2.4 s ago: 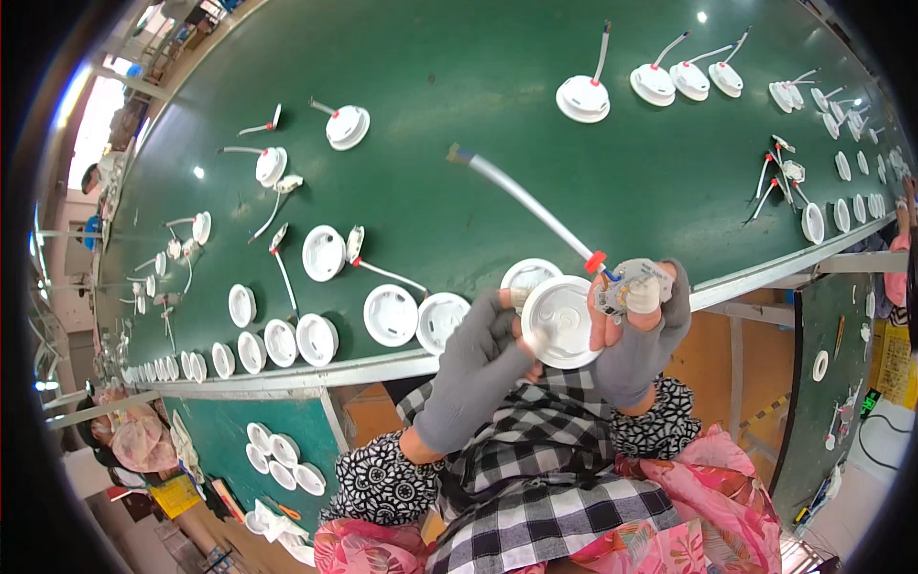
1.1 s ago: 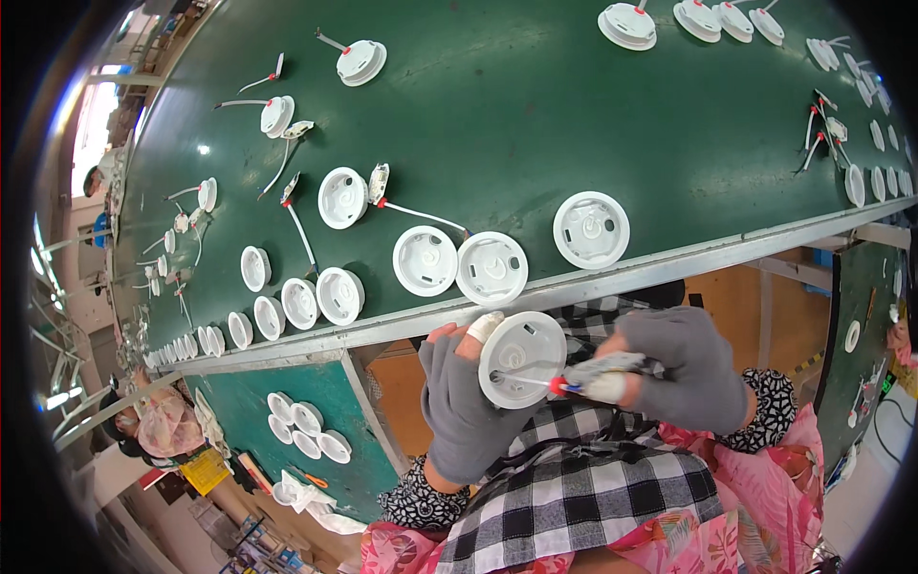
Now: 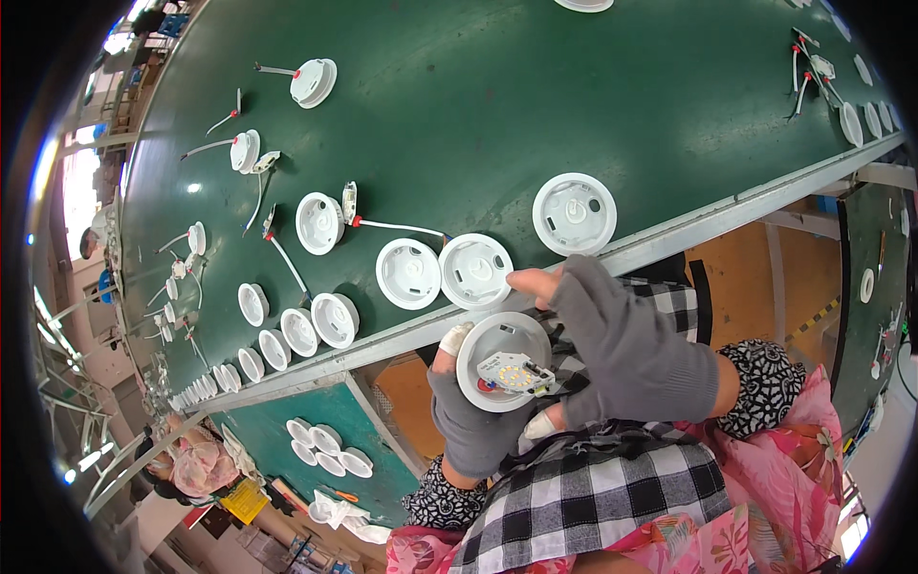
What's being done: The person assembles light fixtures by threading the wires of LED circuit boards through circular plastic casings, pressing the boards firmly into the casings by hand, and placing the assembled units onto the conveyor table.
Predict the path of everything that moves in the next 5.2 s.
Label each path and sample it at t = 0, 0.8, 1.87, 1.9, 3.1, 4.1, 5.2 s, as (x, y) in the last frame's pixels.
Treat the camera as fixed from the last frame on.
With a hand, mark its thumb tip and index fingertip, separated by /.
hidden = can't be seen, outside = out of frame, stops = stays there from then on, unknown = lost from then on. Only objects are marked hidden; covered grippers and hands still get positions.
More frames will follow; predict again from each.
white round plastic casing: (503, 360) (502, 390) (593, 446) (594, 446) (566, 405) (540, 427) (530, 408)
LED circuit board with white wire: (515, 373) (527, 402) (578, 457) (579, 458) (570, 403) (541, 428) (531, 409)
left hand: (543, 384)/(457, 330) (507, 412)/(499, 380) (566, 469)/(574, 450) (568, 469)/(576, 451) (556, 430)/(559, 370) (565, 475)/(541, 380) (547, 440)/(524, 373)
right hand: (534, 412)/(520, 292) (527, 445)/(518, 322) (593, 481)/(572, 437) (595, 482)/(573, 438) (543, 447)/(554, 364) (586, 436)/(553, 444) (577, 436)/(552, 421)

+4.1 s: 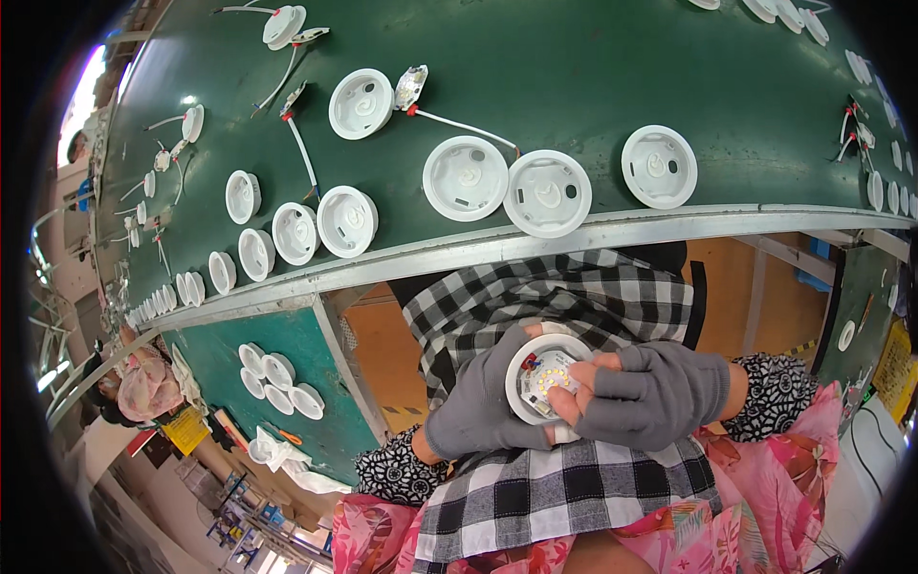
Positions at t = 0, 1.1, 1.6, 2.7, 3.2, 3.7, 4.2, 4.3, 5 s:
white round plastic casing: (546, 379) (531, 363) (545, 373) (542, 386) (542, 388) (538, 359) (540, 374) (543, 379) (538, 354)
LED circuit board with white wire: (548, 380) (538, 358) (546, 366) (547, 373) (548, 373) (546, 348) (542, 362) (544, 368) (549, 345)
left hand: (566, 436)/(555, 329) (546, 397)/(534, 320) (557, 396)/(549, 329) (535, 372)/(550, 342) (536, 374)/(551, 345) (544, 354)/(546, 316) (550, 370)/(540, 327) (553, 371)/(541, 325) (533, 353)/(534, 305)
right hand: (592, 396)/(562, 398) (582, 395)/(563, 373) (558, 360)/(547, 354) (556, 381)/(553, 365) (560, 373)/(555, 352) (559, 340)/(547, 329) (555, 360)/(542, 340) (552, 361)/(539, 336) (581, 328)/(561, 320)

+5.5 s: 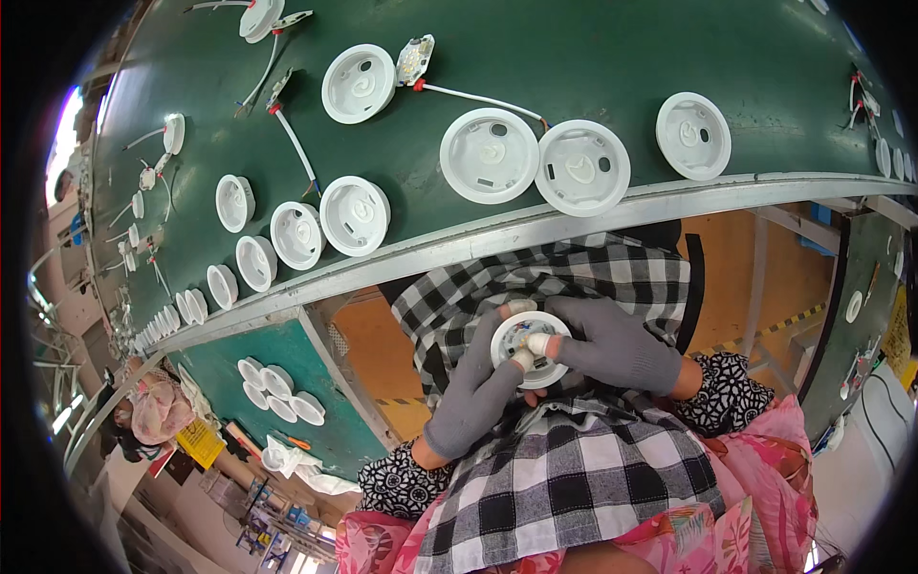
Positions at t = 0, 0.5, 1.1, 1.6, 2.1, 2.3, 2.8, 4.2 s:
white round plastic casing: (531, 349) (621, 379) outside stops
LED circuit board with white wire: (415, 60) (415, 60) (415, 60) outside (638, 13) (621, 52) (577, 149) (653, 273)
left hand: (520, 360)/(523, 308) (534, 411)/(557, 348) (530, 324)/(546, 291) (481, 273)/(480, 200) (619, 257)/(580, 205) (700, 253)/(656, 198) (585, 264)/(559, 207) (579, 330)/(580, 314)
right hand: (544, 345)/(536, 324) (653, 361)/(633, 316) outside (499, 12)/outside (672, 105)/(656, 115) (661, 185)/(625, 117) (645, 229)/(630, 205) (674, 269)/(644, 273)

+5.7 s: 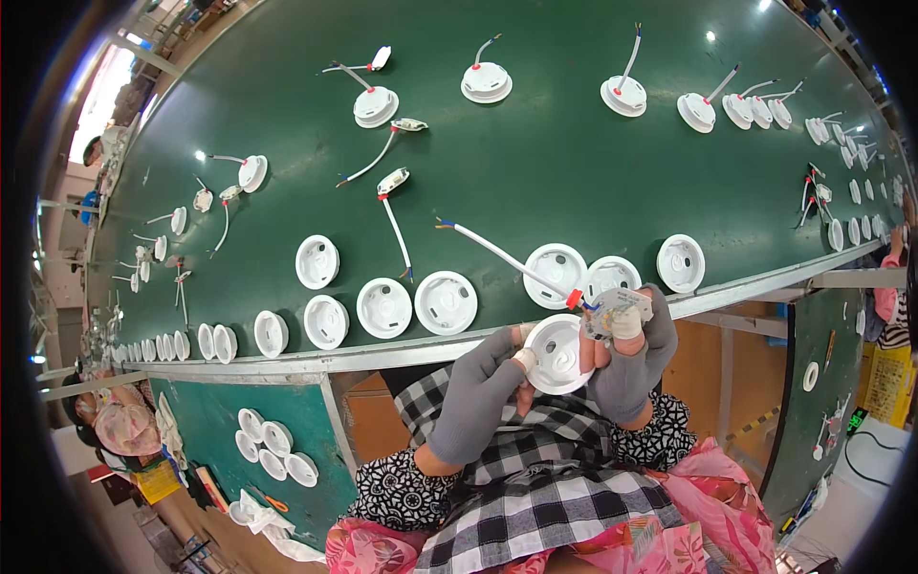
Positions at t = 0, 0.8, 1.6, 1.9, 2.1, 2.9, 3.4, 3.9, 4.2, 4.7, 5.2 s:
white round plastic casing: (556, 354) (482, 383) (496, 397) (486, 400) (483, 398) (484, 408) (476, 426) (493, 424) (525, 447) (553, 480) (546, 464)
LED circuit board with white wire: (620, 313) (667, 382) (540, 395) (503, 396) (499, 397) (503, 420) (496, 440) (509, 433) (540, 454) (535, 487) (529, 472)
left hand: (526, 355)/(540, 337) (510, 414)/(461, 342) (515, 410)/(471, 354) (513, 413)/(465, 355) (509, 414)/(460, 355) (490, 441)/(459, 372) (465, 443)/(460, 414) (472, 440)/(470, 427) (498, 465)/(502, 447) (526, 498)/(529, 485) (515, 495)/(519, 467)
right hand: (636, 317)/(619, 314) (652, 417)/(660, 385) (544, 418)/(539, 397) (520, 417)/(507, 382) (510, 417)/(501, 382) (495, 454)/(504, 358) (496, 474)/(504, 373) (501, 471)/(509, 379) (533, 489)/(508, 398) (548, 507)/(532, 472) (536, 491)/(529, 457)

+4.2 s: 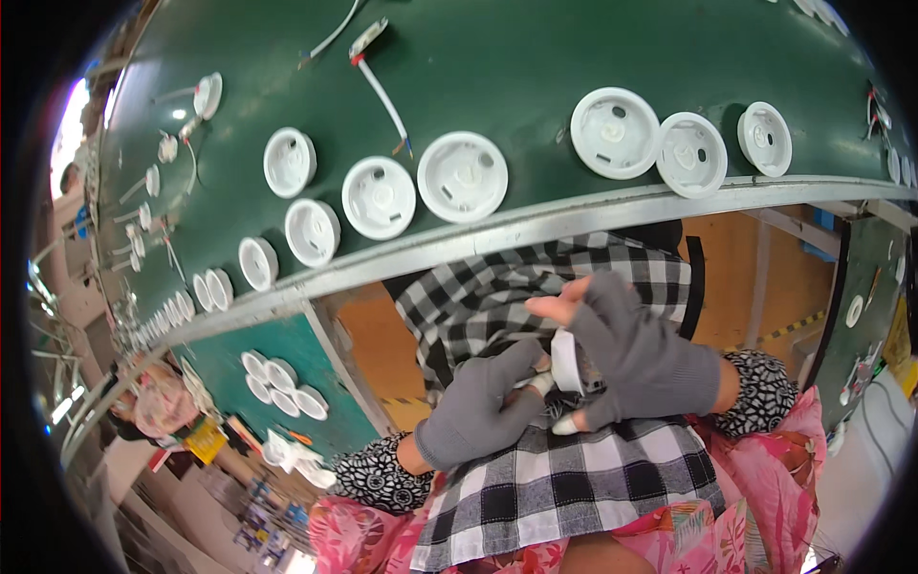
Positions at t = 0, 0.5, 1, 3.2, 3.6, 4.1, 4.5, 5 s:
white round plastic casing: (567, 362) (596, 400) (590, 379) (540, 354) (530, 355) (538, 359) (534, 357) (535, 371)
LED circuit board with white wire: (587, 373) (579, 412) (571, 393) (545, 353) (532, 352) (541, 360) (535, 357) (532, 365)
left hand: (533, 387)/(537, 363) (567, 426)/(572, 410) (554, 423)/(558, 386) (551, 406)/(527, 307) (547, 395)/(519, 307) (553, 397)/(534, 314) (543, 385)/(526, 310) (537, 384)/(528, 326)
right hand: (577, 418)/(544, 301) (595, 442)/(574, 391) (581, 423)/(571, 371) (572, 403)/(567, 385) (562, 389)/(549, 371) (574, 384)/(561, 345) (552, 353)/(538, 335) (550, 366)/(545, 359)

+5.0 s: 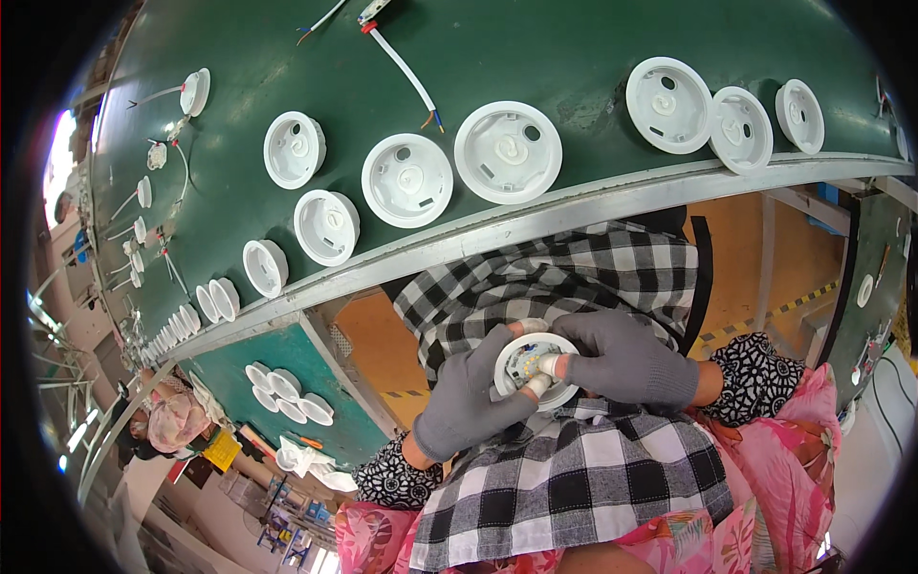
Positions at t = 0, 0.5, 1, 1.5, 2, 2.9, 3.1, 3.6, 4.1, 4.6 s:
white round plastic casing: (536, 372) (543, 378) (551, 377) (560, 379) (561, 384) (567, 388) (566, 384) (560, 384) (564, 377) (564, 369)
LED circuit board with white wire: (534, 366) (543, 371) (551, 368) (561, 372) (560, 376) (562, 384) (561, 382) (560, 379) (561, 372) (561, 369)
left hand: (539, 385)/(527, 324) (527, 375)/(543, 332) (535, 379)/(540, 334) (542, 383)/(551, 339) (542, 381)/(547, 343) (570, 411)/(570, 342) (566, 402)/(566, 342) (549, 385)/(559, 339) (553, 391)/(560, 339) (574, 409)/(559, 324)
right hand: (551, 367)/(547, 358) (558, 375)/(546, 354) (564, 374)/(557, 356) (570, 378)/(559, 353) (572, 384)/(557, 352) (561, 380)/(543, 358) (558, 376)/(548, 357) (569, 376)/(551, 351) (569, 373)/(557, 361) (572, 354)/(552, 343)

